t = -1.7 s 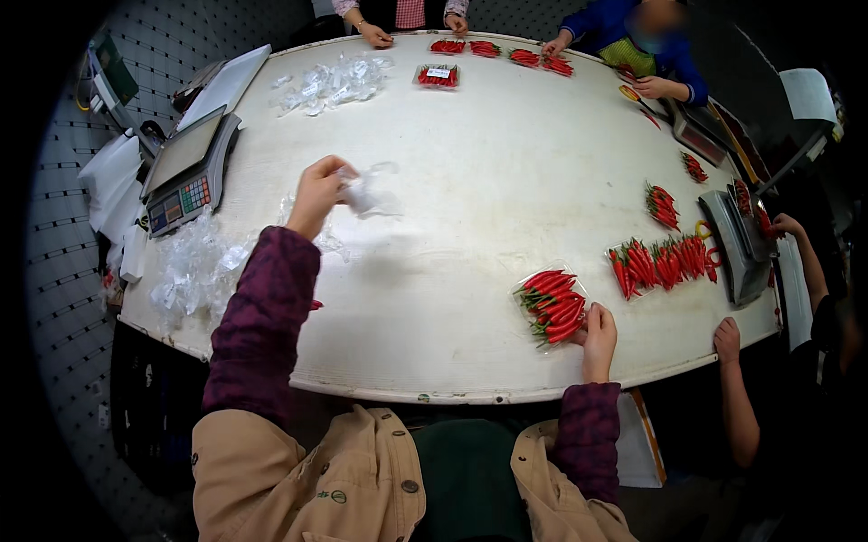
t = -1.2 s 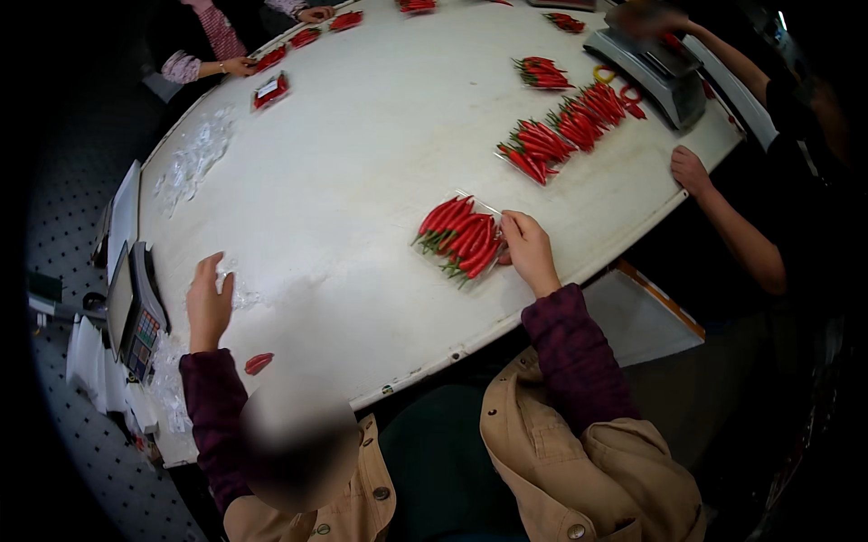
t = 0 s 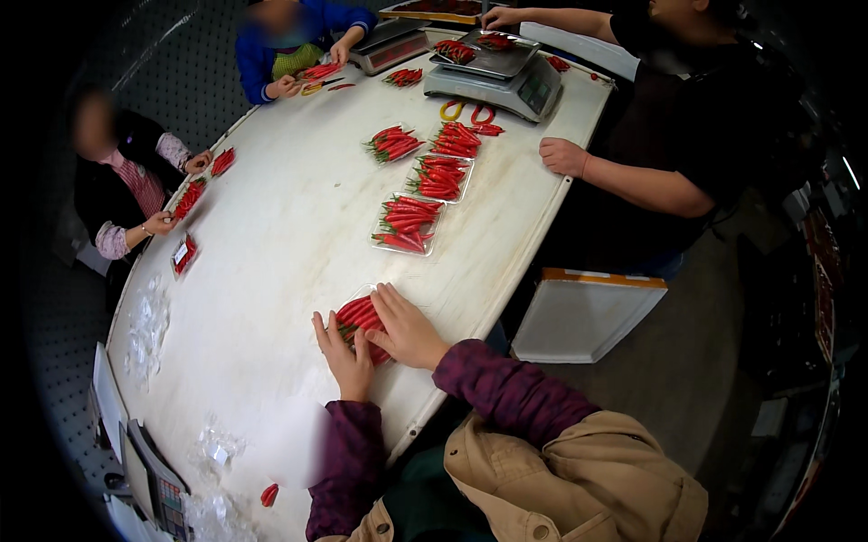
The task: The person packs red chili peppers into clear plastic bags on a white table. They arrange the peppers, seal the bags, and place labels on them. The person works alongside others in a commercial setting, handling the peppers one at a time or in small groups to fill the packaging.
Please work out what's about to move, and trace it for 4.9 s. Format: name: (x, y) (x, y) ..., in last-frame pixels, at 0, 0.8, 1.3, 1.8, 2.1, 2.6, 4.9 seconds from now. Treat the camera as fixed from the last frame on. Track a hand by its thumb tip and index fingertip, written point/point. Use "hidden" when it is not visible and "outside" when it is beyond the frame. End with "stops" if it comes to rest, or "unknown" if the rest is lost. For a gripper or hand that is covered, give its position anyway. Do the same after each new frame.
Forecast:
clear tray of red chili peppers: (361, 325) (363, 332) (363, 332) (363, 332) (362, 335) (378, 323) hidden
left hand: (358, 332)/(332, 312) (275, 392)/(207, 334) unknown
right hand: (367, 334)/(378, 290) (431, 345)/(432, 323) (424, 348)/(423, 329) (409, 324)/(414, 312) (410, 319)/(415, 321) (437, 309)/(441, 311) (431, 148)/(432, 145)

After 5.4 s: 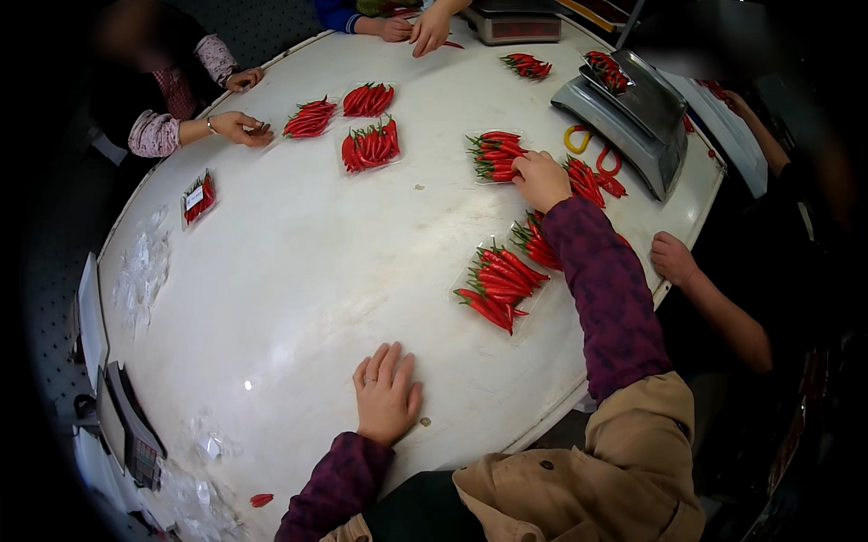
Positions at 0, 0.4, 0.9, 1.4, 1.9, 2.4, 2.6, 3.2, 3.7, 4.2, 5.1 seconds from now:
left hand: (414, 386)/(410, 358) (415, 376)/(410, 352) (401, 473)/(398, 453) (359, 517)/(361, 505) (377, 532)/(363, 508) (379, 520)/(357, 494) (377, 520)/(350, 493) (387, 505)/(365, 503) outside (210, 509)/(194, 499) (156, 518)/(158, 477)
right hand: (517, 177)/(518, 170) (524, 344)/(522, 337) (510, 397)/(512, 381) (507, 413)/(504, 394) (520, 413)/(509, 391) (514, 392)/(498, 371) (511, 392)/(492, 372) (516, 397)/(501, 380) (249, 430)/(243, 381) (230, 521)/(194, 493) (194, 516)/(164, 479)

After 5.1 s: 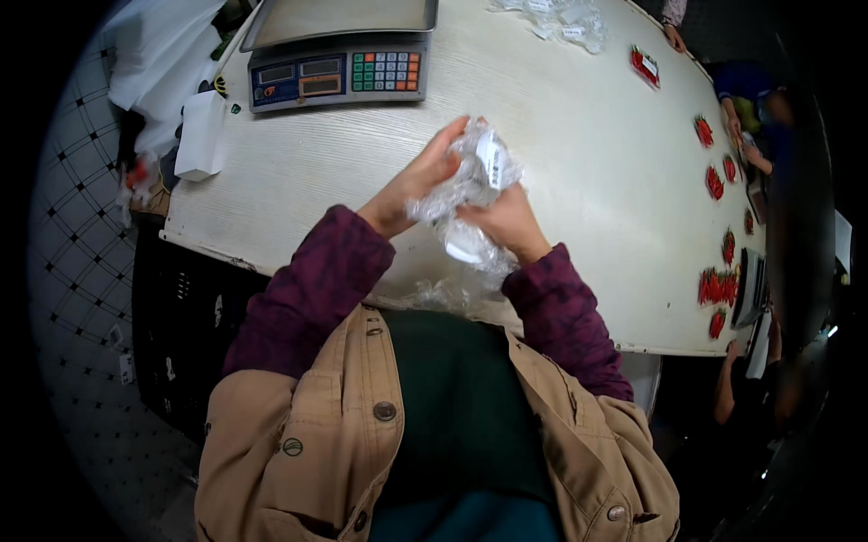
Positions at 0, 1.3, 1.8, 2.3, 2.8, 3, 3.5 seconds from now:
bunch of crumpled clear plastic wrap: (468, 196) (605, 427) (509, 448) (379, 528) outside (338, 540) (338, 540)
loose red chili peppers: (550, 259) (550, 259) (577, 256) (599, 254) (479, 483) (427, 526) (332, 525)
left hand: (454, 152)/(466, 120) (586, 444)/(636, 427) (548, 262)/(578, 252) (597, 243)/(595, 240) (500, 460)/(503, 459) (427, 507)/(431, 507) (394, 498)/(404, 496)
right hand: (451, 206)/(477, 133) (610, 435)/(612, 412) (512, 471)/(516, 452) (383, 539)/(391, 528) outside (379, 532)/(386, 523) (335, 528)/(339, 520)

